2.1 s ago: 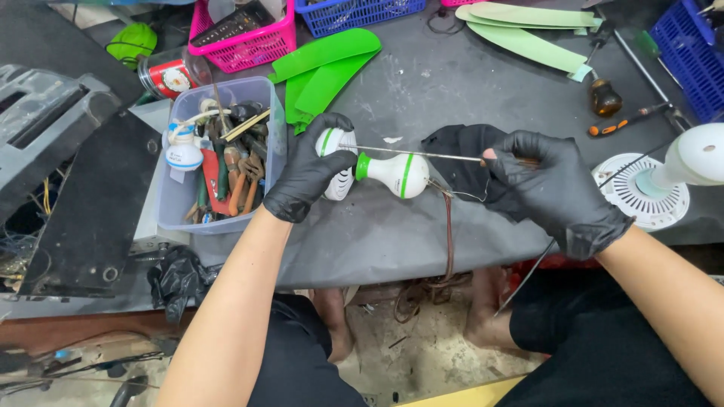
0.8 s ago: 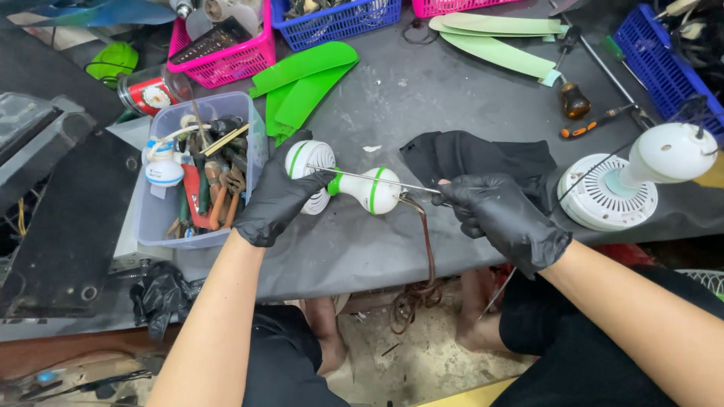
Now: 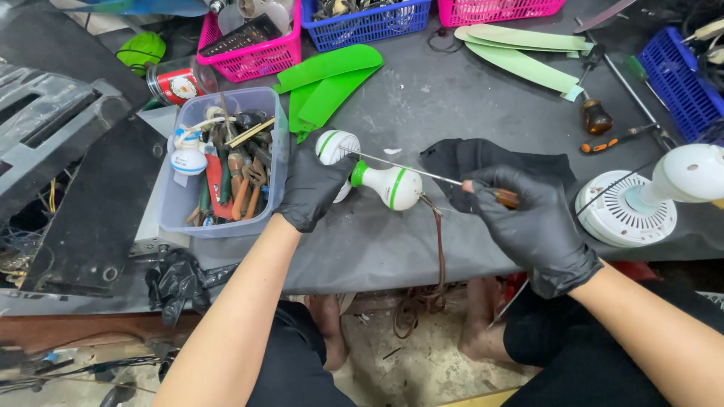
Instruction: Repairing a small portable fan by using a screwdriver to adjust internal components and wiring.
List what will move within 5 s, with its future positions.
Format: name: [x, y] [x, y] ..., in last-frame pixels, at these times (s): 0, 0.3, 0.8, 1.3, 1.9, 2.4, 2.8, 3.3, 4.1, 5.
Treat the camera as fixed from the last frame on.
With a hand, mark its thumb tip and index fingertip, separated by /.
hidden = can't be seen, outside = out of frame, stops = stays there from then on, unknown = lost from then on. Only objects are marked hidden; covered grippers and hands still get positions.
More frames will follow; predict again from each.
long screwdriver with orange handle: [439, 179] [441, 171] [448, 164] [457, 163] [447, 168] [462, 158] [456, 160] [456, 167] [448, 168] [446, 168]
left hand: [354, 152]/[341, 134] [354, 150]/[331, 129] [360, 151]/[341, 125] [365, 152]/[342, 125] [356, 164]/[352, 129] [361, 172]/[355, 131] [358, 163]/[362, 129] [360, 167]/[357, 137] [359, 161]/[354, 129] [368, 147]/[347, 130]
right hand: [469, 188]/[467, 189] [471, 166]/[472, 190] [485, 163]/[477, 160] [477, 159]/[478, 170] [480, 187]/[477, 165] [495, 156]/[511, 175] [496, 180]/[499, 169] [490, 172]/[499, 177] [484, 182]/[480, 170] [480, 185]/[478, 170]

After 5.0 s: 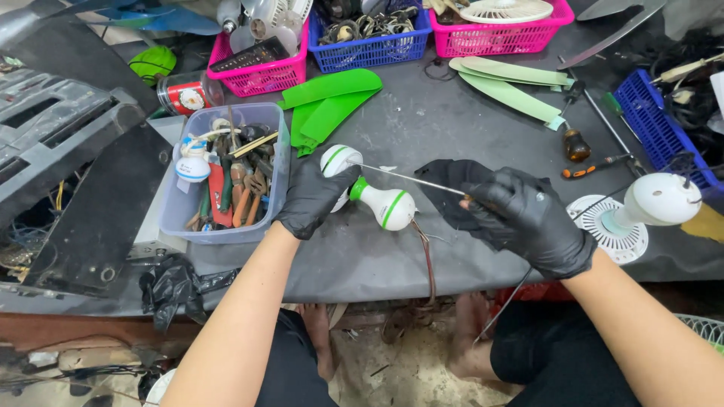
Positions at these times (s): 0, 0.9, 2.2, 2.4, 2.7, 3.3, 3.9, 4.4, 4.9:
long screwdriver with orange handle: [439, 187] [440, 178] [428, 173] [442, 170] [436, 174] [439, 172] [439, 168] [439, 172] [437, 175]
right hand: [470, 204]/[469, 190] [473, 183]/[472, 180] [464, 181]/[460, 169] [469, 176]/[464, 177] [464, 183]/[465, 177] [468, 174]/[463, 169] [474, 179]/[467, 164] [468, 175]/[463, 180] [474, 189]/[462, 172]

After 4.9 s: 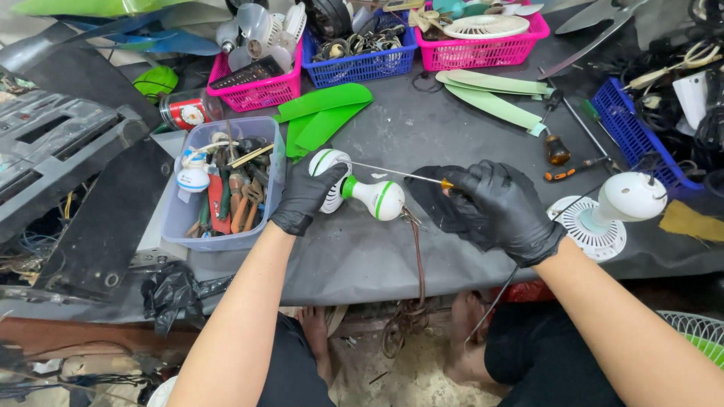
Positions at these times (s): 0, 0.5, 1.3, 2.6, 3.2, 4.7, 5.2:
long screwdriver with orange handle: [421, 177] [426, 178] [429, 187] [426, 189] [419, 185] [429, 188] [433, 190]
left hand: [348, 163]/[331, 146] [348, 170]/[329, 148] [354, 177]/[333, 151] [350, 175]/[330, 149] [347, 170]/[328, 146] [353, 177]/[331, 148] [352, 169]/[336, 143]
right hand: [456, 190]/[444, 175] [450, 181]/[450, 185] [452, 195]/[451, 191] [449, 188]/[461, 211] [446, 192]/[447, 185] [446, 198]/[448, 204] [450, 203]/[446, 188]

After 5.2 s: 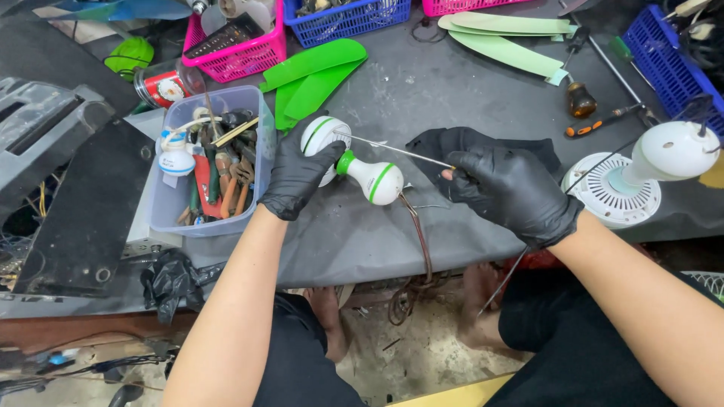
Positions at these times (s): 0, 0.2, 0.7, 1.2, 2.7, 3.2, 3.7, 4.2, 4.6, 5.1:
white and green mini fan body: [348, 164] [349, 166] [357, 162] [351, 172] [336, 177] [344, 176] [345, 180] [346, 181] [345, 169] [339, 159]
long screwdriver with orange handle: [430, 159] [422, 159] [452, 144] [434, 124] [408, 128] [408, 128] [408, 128] [408, 128] [426, 121] [452, 118]
left hand: [342, 140]/[323, 112] [347, 146]/[326, 115] [353, 137]/[325, 104] [352, 151]/[330, 111] [357, 149]/[356, 140] [361, 145]/[358, 139] [362, 139]/[359, 140] [353, 144]/[346, 109] [345, 154]/[329, 117] [327, 139]/[313, 112]
right hand: [452, 172]/[446, 155] [445, 169]/[445, 172] [482, 149]/[480, 148] [452, 156]/[456, 130] [356, 126]/[344, 160] [370, 133]/[357, 158] [358, 131]/[350, 159] [405, 147]/[424, 157] [447, 151]/[459, 143] [510, 117]/[505, 105]

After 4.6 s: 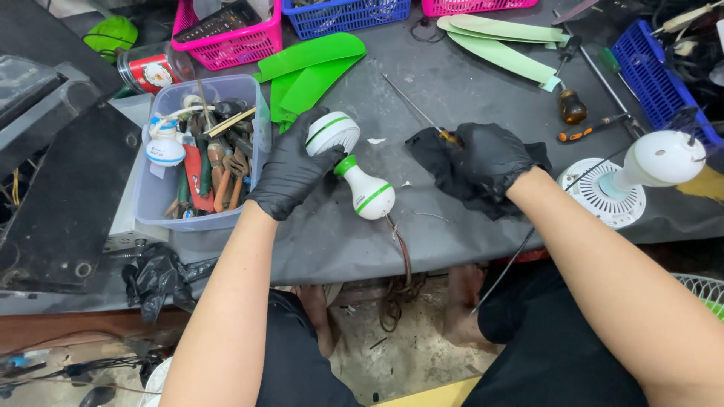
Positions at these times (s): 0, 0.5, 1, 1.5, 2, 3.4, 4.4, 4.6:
white and green mini fan body: [346, 166] [341, 156] [342, 155] [350, 155] [360, 150] [362, 151] [348, 147] [349, 149]
long screwdriver with orange handle: [430, 121] [462, 119] [444, 124] [450, 129] [448, 135] [448, 136] [447, 128] [445, 129]
left hand: [348, 150]/[332, 112] [330, 134]/[316, 106] [331, 133]/[317, 106] [342, 137]/[318, 101] [354, 139]/[332, 104] [362, 148]/[334, 103] [347, 127]/[322, 99] [348, 129]/[323, 102]
right hand: [448, 152]/[458, 145] [516, 120]/[510, 108] [501, 131]/[487, 121] [487, 158]/[483, 125] [481, 142]/[473, 133] [478, 135]/[477, 145] [476, 125]/[473, 124] [477, 130]/[473, 125]

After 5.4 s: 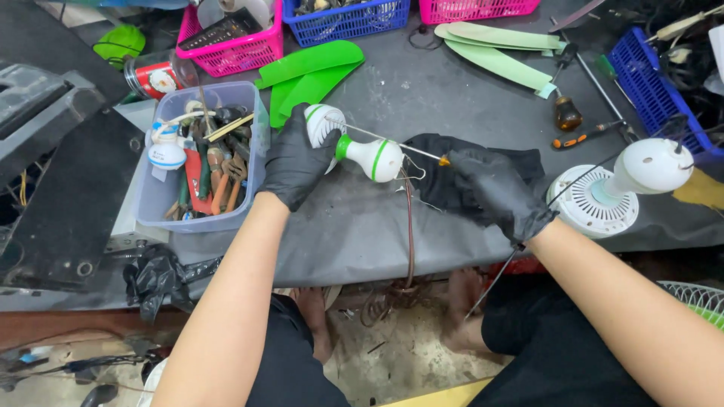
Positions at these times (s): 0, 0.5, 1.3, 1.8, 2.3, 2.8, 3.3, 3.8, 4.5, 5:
long screwdriver with orange handle: [416, 150] [406, 153] [415, 151] [417, 151] [418, 148] [415, 149] [431, 146] [435, 143] [406, 159] [422, 148]
left hand: [339, 134]/[309, 107] [335, 138]/[311, 107] [331, 143]/[301, 114] [335, 144]/[305, 121] [330, 146]/[301, 114] [332, 162]/[302, 111] [330, 143]/[307, 102] [332, 142]/[306, 107] [343, 136]/[317, 102] [345, 137]/[319, 100]
right hand: [455, 155]/[451, 166] [439, 160]/[437, 150] [454, 164]/[451, 152] [446, 153]/[447, 166] [450, 160]/[454, 155] [442, 144]/[448, 161] [474, 153]/[472, 150] [471, 149]/[471, 149] [439, 180]/[436, 167] [447, 141]/[462, 172]

